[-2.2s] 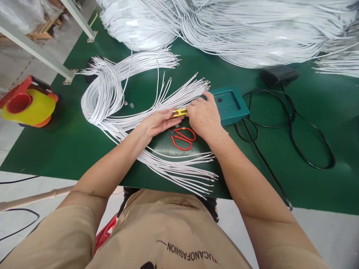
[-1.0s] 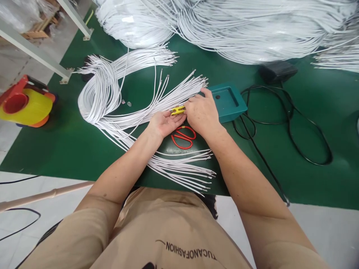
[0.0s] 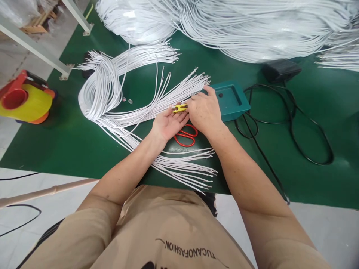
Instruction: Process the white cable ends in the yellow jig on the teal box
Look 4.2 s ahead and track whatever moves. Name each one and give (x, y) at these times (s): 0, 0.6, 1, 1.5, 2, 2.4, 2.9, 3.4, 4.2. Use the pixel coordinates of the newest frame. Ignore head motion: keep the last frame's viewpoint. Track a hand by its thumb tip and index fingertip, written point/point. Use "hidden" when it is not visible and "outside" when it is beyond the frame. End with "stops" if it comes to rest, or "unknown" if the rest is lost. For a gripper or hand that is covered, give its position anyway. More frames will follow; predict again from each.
left hand: (172, 107)/(181, 102) (175, 110)/(182, 102) (174, 109)/(184, 103) (181, 123)/(188, 119) (195, 116)/(199, 110) (165, 119)/(166, 114) (166, 117)/(166, 111) (172, 114)/(171, 109) (175, 113)/(172, 109)
right hand: (188, 103)/(187, 110) (188, 103)/(188, 109) (186, 103)/(187, 108) (203, 96)/(196, 95) (205, 101)/(200, 100) (192, 103)/(187, 101) (189, 106)/(185, 104) (186, 102)/(184, 106) (186, 102)/(186, 108)

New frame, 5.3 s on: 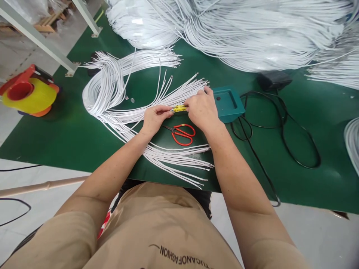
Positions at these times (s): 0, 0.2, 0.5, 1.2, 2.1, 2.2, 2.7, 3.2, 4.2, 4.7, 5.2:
left hand: (175, 112)/(172, 109) (173, 111)/(172, 108) (173, 111)/(173, 108) (176, 111)/(174, 108) (176, 112)/(185, 106) stops
right hand: (183, 100)/(184, 105) (183, 101)/(185, 103) (184, 100)/(188, 105) (183, 100)/(187, 104) (186, 100)/(188, 105) (186, 100)/(187, 106) (185, 99)/(188, 105) (187, 100)/(187, 105) (191, 102)/(187, 104) stops

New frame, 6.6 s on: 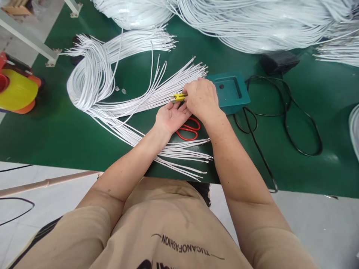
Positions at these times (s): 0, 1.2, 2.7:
left hand: (174, 102)/(182, 94) (177, 99)/(182, 93) (103, 85)/(110, 83)
right hand: (189, 92)/(184, 94) (188, 92)/(185, 96) (182, 113)/(181, 115)

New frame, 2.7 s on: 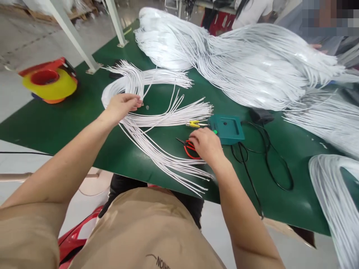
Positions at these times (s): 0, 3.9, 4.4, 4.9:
red-handled scissors: (190, 148) (205, 149) (219, 162) (219, 163)
right hand: (193, 135)/(191, 137) (211, 157)/(208, 150) (223, 168)/(223, 160) (224, 168)/(222, 161)

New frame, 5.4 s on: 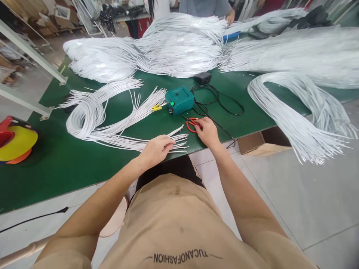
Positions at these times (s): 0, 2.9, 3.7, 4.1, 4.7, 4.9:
red-handled scissors: (192, 125) (69, 145) stops
small bunch of white cables: (171, 135) (133, 102) (144, 97) (141, 102) stops
left hand: (171, 143)/(175, 144) (141, 101)/(141, 103) (155, 100)/(149, 103) (152, 102)/(146, 106) stops

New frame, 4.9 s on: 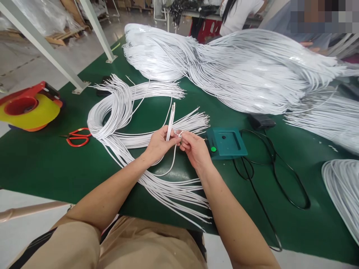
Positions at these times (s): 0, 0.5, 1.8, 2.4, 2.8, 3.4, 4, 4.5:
left hand: (183, 139)/(173, 137) (185, 145)/(176, 142) (182, 139)/(182, 128) (181, 143)/(181, 132) (181, 142)/(181, 133) (180, 144)/(179, 137) (180, 145)/(181, 137) (180, 143)/(180, 135)
right hand: (182, 132)/(179, 134) (184, 129)/(185, 140) (180, 134)/(179, 135) (180, 134)/(179, 138) (185, 137)/(184, 137) (199, 139)/(195, 142) (207, 132)/(210, 124) (202, 133)/(200, 128)

